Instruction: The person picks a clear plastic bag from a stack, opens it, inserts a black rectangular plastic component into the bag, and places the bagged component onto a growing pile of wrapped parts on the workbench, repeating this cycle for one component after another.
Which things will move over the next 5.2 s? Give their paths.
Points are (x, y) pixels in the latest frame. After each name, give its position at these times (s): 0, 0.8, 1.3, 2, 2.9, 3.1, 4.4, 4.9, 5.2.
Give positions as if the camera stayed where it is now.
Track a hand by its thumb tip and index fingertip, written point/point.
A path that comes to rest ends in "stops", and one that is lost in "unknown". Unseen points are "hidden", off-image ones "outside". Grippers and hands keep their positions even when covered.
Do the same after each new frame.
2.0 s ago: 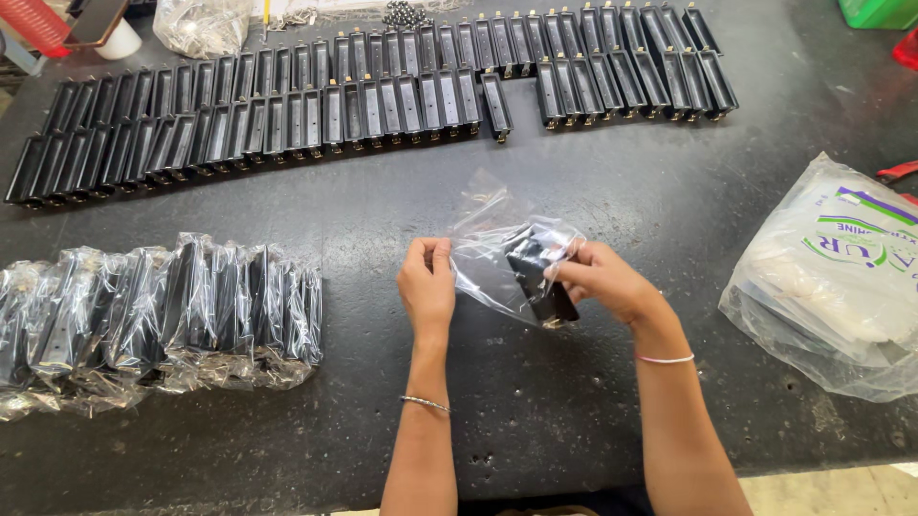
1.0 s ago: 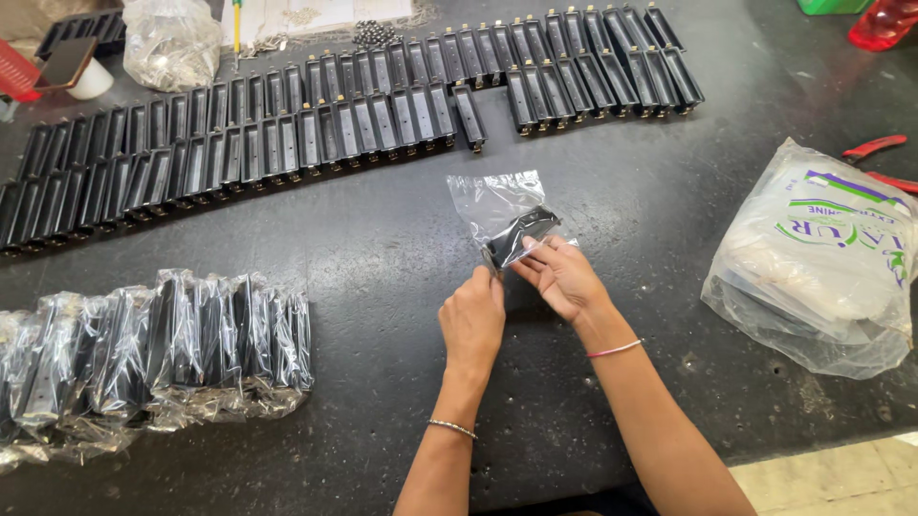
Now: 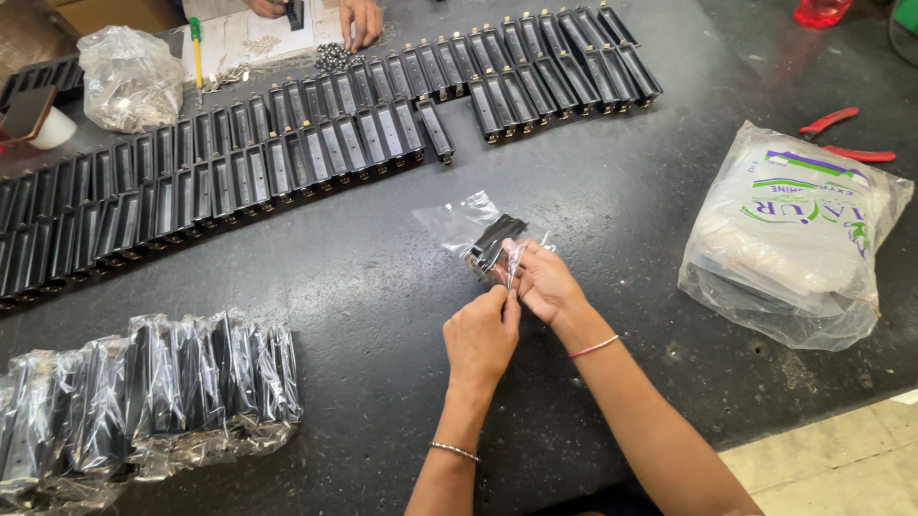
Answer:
black rectangular plastic component: (495, 245) (444, 274) (444, 282) (459, 263) (470, 284) (466, 314) (468, 301) (469, 294) (488, 262)
small clear plastic bag: (480, 236) (420, 295) (433, 300) (463, 265) (468, 268) (478, 299) (456, 292) (451, 285) (472, 250)
left hand: (515, 292)/(502, 307) (445, 270)/(443, 257) (489, 275)/(486, 257) (456, 297)/(435, 275) (464, 273)/(455, 272) (474, 283)/(463, 291) (435, 250)/(428, 258) (394, 245)/(381, 258) (420, 260)/(382, 238)
right hand: (512, 242)/(510, 247) (464, 303)/(456, 280) (488, 300)/(487, 293) (483, 287)/(467, 254) (545, 220)/(533, 214) (540, 222)/(528, 216) (487, 268)/(479, 252) (470, 288)/(458, 280) (498, 259)/(485, 255)

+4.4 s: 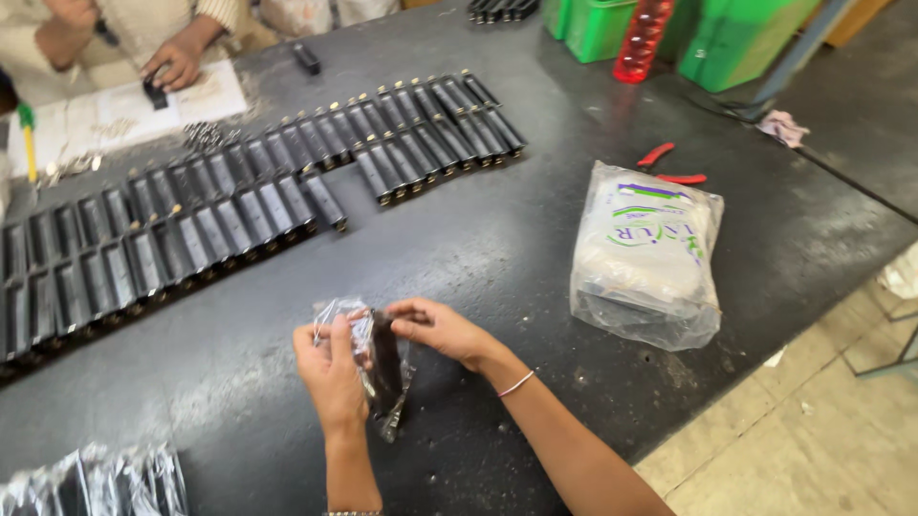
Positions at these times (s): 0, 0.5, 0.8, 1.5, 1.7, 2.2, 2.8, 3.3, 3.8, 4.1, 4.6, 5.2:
black rectangular plastic component: (383, 365) (381, 359) (397, 321) (384, 356) (381, 364) (384, 365) (375, 373) (375, 352) (393, 356) (397, 349) (410, 338) (414, 340)
small clear plastic bag: (369, 358) (360, 354) (378, 312) (372, 359) (373, 365) (377, 360) (374, 369) (377, 347) (396, 346) (401, 339) (415, 324) (417, 327)
left hand: (338, 321)/(333, 330) (289, 326)/(277, 343) (321, 336)/(277, 320) (333, 328)/(320, 325) (333, 324)/(319, 327) (348, 334)/(329, 319) (354, 331)/(364, 317) (367, 319)/(356, 312) (400, 328)/(387, 318) (406, 327)/(384, 310) (416, 325)/(408, 303) (417, 324)/(412, 307)
right hand: (396, 327)/(387, 312) (381, 353)/(368, 346) (405, 317)/(393, 314) (393, 352)/(379, 350) (390, 360)/(377, 356) (390, 359)/(378, 354) (387, 363)/(371, 366) (415, 297)/(408, 293) (410, 317)/(401, 302) (413, 315)/(400, 301) (424, 296)/(420, 288) (443, 281)/(419, 296)

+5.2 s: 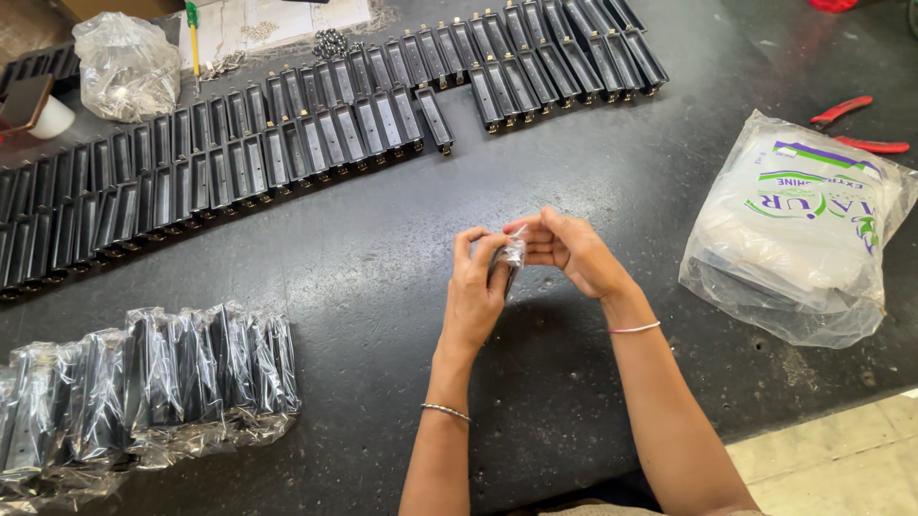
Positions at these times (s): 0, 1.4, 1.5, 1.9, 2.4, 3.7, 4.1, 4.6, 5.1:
black rectangular plastic component: (501, 272) (500, 273) (497, 273) (502, 272) (484, 274) (311, 309) (45, 359) hidden hidden
small clear plastic bag: (506, 261) (506, 263) (501, 265) (506, 263) (486, 259) (312, 299) (44, 347) hidden hidden
left hand: (507, 258)/(505, 239) (501, 260)/(499, 242) (500, 260)/(498, 242) (507, 266)/(496, 239) (484, 251)/(469, 230) (312, 313)/(275, 285) (67, 344)/outside (114, 311)/(48, 301) (506, 269)/(500, 246)
right hand: (542, 219)/(513, 230) (520, 239)/(508, 237) (513, 252)/(507, 240) (520, 249)/(513, 241) (509, 253)/(497, 223) (508, 239)/(499, 225) (506, 242)/(496, 230) (498, 247)/(486, 238) (656, 330)/(648, 314)

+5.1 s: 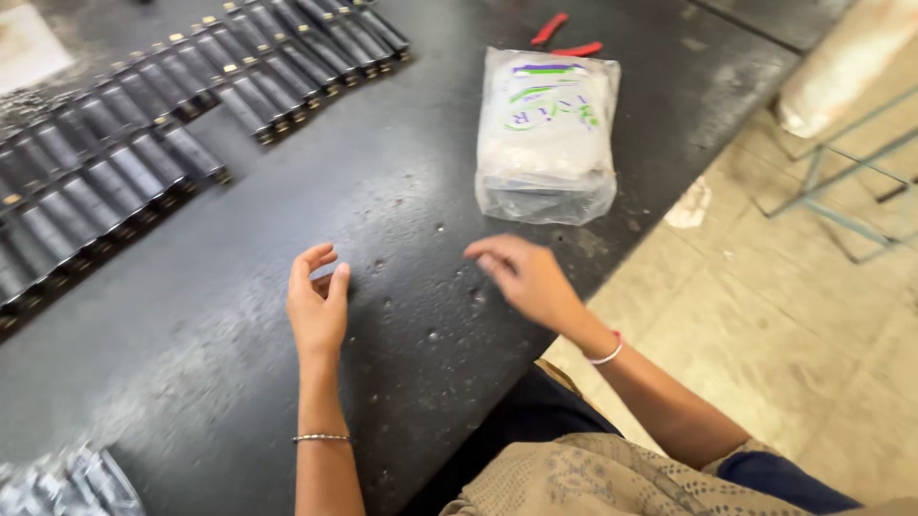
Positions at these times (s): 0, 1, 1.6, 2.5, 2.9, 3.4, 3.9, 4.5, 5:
small clear plastic bag: hidden hidden hidden hidden hidden hidden (554, 216) (367, 287) (251, 307)
left hand: (340, 269)/(324, 249) (353, 271)/(351, 261) (517, 234)/(521, 195) (551, 192)/(546, 158) (554, 192)/(549, 159) (556, 189)/(550, 162) (504, 213)/(508, 195) (295, 242)/(290, 229) (211, 294)/(213, 290)
right hand: (484, 261)/(473, 251) (557, 140)/(560, 137) (547, 145)/(553, 144) (547, 154)/(549, 149) (547, 155)/(557, 148) (551, 156)/(558, 149) (557, 165)/(553, 181) (320, 201)/(334, 209) (327, 270)/(326, 250)

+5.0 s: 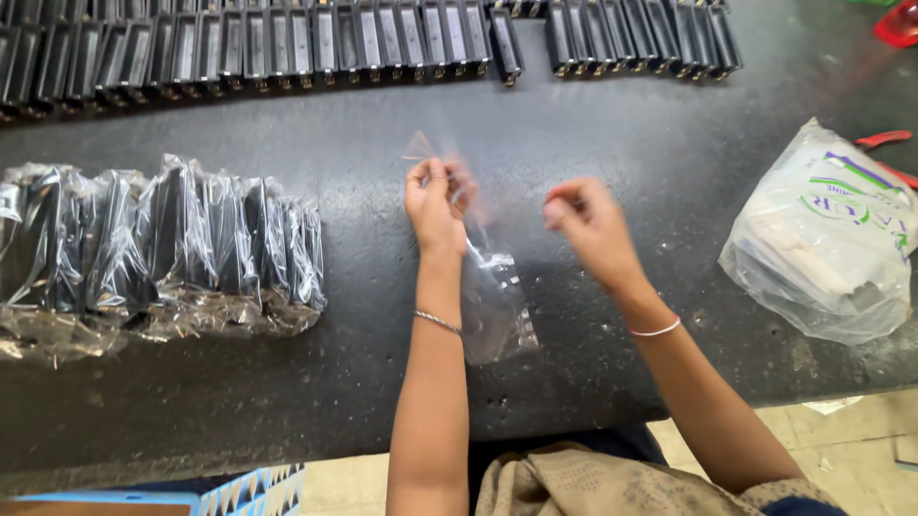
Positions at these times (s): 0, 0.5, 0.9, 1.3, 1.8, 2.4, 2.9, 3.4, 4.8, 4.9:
small clear plastic bag: (452, 193) (365, 179) (348, 207) (367, 216) (364, 207) (412, 191) (507, 229) (519, 247) (539, 264) (531, 267)
small clear plastic bag: (495, 308) (476, 299) (567, 244) (614, 249) (659, 221) (711, 208) (729, 232) stops
left hand: (437, 163)/(437, 161) (395, 172)/(395, 166) (366, 181)/(355, 175) (379, 179)/(371, 173) (370, 174)/(369, 174) (426, 169)/(423, 166) (496, 179)/(499, 172) (495, 175)/(490, 170) (496, 171)/(507, 184) (494, 170)/(501, 188)
right hand: (545, 209)/(549, 192) (471, 294)/(474, 253) (614, 254)/(608, 242) (626, 270)/(656, 238) (644, 242)/(655, 213) (693, 218)/(730, 202) (608, 155)/(606, 134) (534, 182)/(534, 178) (544, 173)/(531, 188) (548, 179)/(532, 195)

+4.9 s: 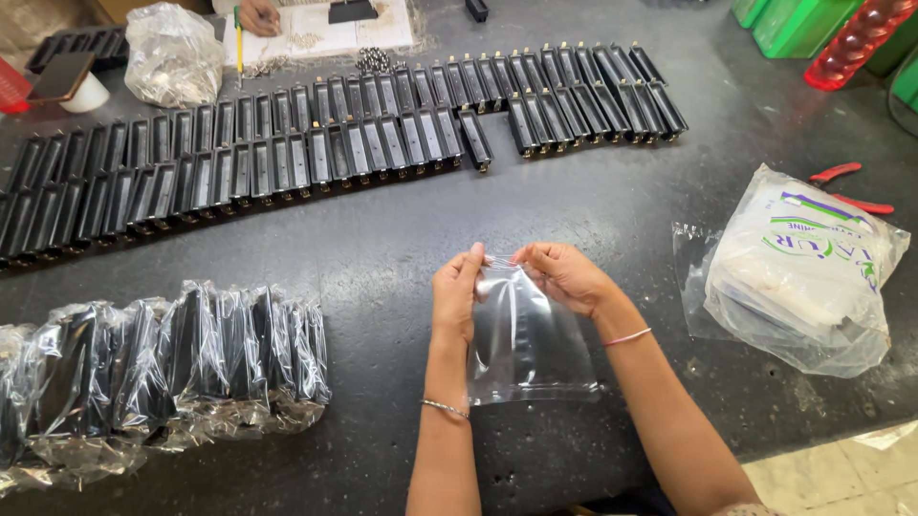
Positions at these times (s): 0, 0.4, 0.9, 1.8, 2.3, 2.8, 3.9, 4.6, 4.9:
small clear plastic bag: (525, 333) (532, 325) (527, 338) (589, 221) (532, 221) (499, 218) (465, 233) (526, 251) (522, 252)
black rectangular plastic component: (475, 138) (475, 138) (475, 138) (475, 138) (475, 138) (475, 138) (488, 154) (617, 249) (571, 287)
left hand: (478, 248)/(486, 263) (471, 253)/(479, 263) (458, 252)/(470, 247) (555, 295)/(535, 275) (529, 282)/(508, 244) (543, 280)/(549, 275) (481, 267)/(488, 267) (512, 282)/(530, 272) (497, 286)/(519, 246)
right hand: (528, 249)/(517, 265) (553, 231)/(557, 262) (530, 292)/(506, 286) (551, 238)/(608, 181) (515, 264)/(535, 205) (490, 240)/(492, 216) (485, 185)/(505, 172) (657, 235)/(658, 249) (603, 270)/(611, 284)

